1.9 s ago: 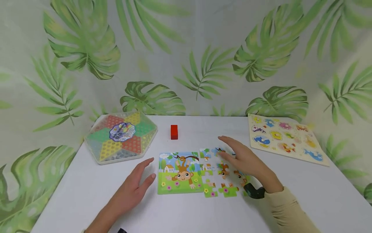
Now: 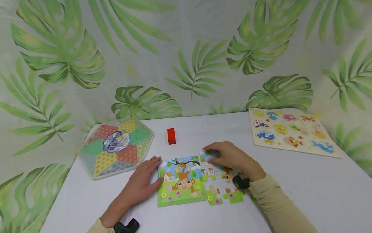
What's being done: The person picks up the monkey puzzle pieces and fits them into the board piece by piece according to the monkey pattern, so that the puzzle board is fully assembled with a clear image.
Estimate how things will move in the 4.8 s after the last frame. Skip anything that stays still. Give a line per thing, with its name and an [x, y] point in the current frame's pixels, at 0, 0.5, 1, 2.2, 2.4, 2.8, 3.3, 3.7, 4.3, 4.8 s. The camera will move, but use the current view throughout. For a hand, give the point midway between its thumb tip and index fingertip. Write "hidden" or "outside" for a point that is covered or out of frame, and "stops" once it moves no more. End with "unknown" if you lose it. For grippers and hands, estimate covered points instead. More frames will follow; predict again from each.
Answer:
corner jigsaw piece with sky and green foliage: [206, 156] [205, 155] [202, 154] [184, 149] [181, 153] [179, 156] [167, 168] stops
right hand: [208, 155] [208, 154] [205, 154] [188, 150] [185, 152] [182, 155] [174, 167] [171, 171] stops

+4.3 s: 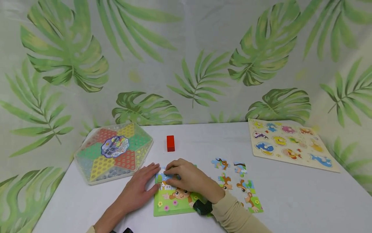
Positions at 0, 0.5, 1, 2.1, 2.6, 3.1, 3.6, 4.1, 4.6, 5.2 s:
right hand: [169, 178] [169, 178] [169, 177] [177, 170] [186, 167] [193, 164] [197, 163] [200, 163] [200, 165] [199, 167]

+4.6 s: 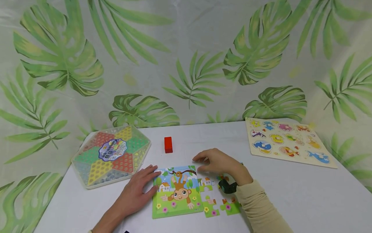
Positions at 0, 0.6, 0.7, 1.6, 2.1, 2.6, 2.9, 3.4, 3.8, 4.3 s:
right hand: [198, 165] [197, 167] [197, 167] [200, 164] [211, 164] [217, 161] [217, 161] [216, 161] [216, 163] [217, 160]

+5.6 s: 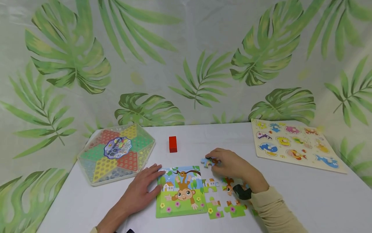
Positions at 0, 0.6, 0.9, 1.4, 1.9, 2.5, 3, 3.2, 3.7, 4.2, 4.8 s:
blue jigsaw piece with branch and monkey tail: [210, 162] [206, 165] [204, 166] [203, 167] [203, 167] [202, 167] [203, 167] [203, 167] [203, 168] [196, 170] [177, 175]
right hand: [211, 161] [207, 165] [207, 165] [205, 166] [205, 167] [204, 167] [204, 169] [203, 169] [205, 171] [198, 171] [182, 178]

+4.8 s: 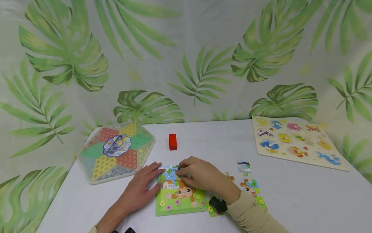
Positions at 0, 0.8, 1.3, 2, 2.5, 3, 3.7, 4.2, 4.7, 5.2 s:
right hand: [181, 176] [181, 178] [190, 176] [209, 168] [217, 165] [223, 167] [225, 169] [224, 169] [223, 169] [221, 167]

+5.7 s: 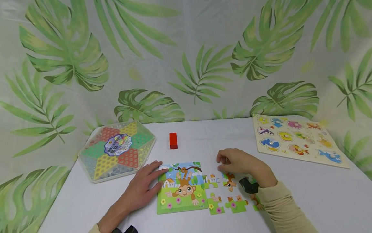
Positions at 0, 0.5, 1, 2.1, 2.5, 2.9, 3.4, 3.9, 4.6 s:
corner jigsaw piece with branch tip and cloud: hidden hidden hidden hidden [244, 164] [245, 163] [233, 156] [205, 161] [195, 168]
right hand: [220, 165] [220, 165] [219, 165] [222, 168] [240, 163] [242, 165] [231, 158] [206, 162] [194, 170]

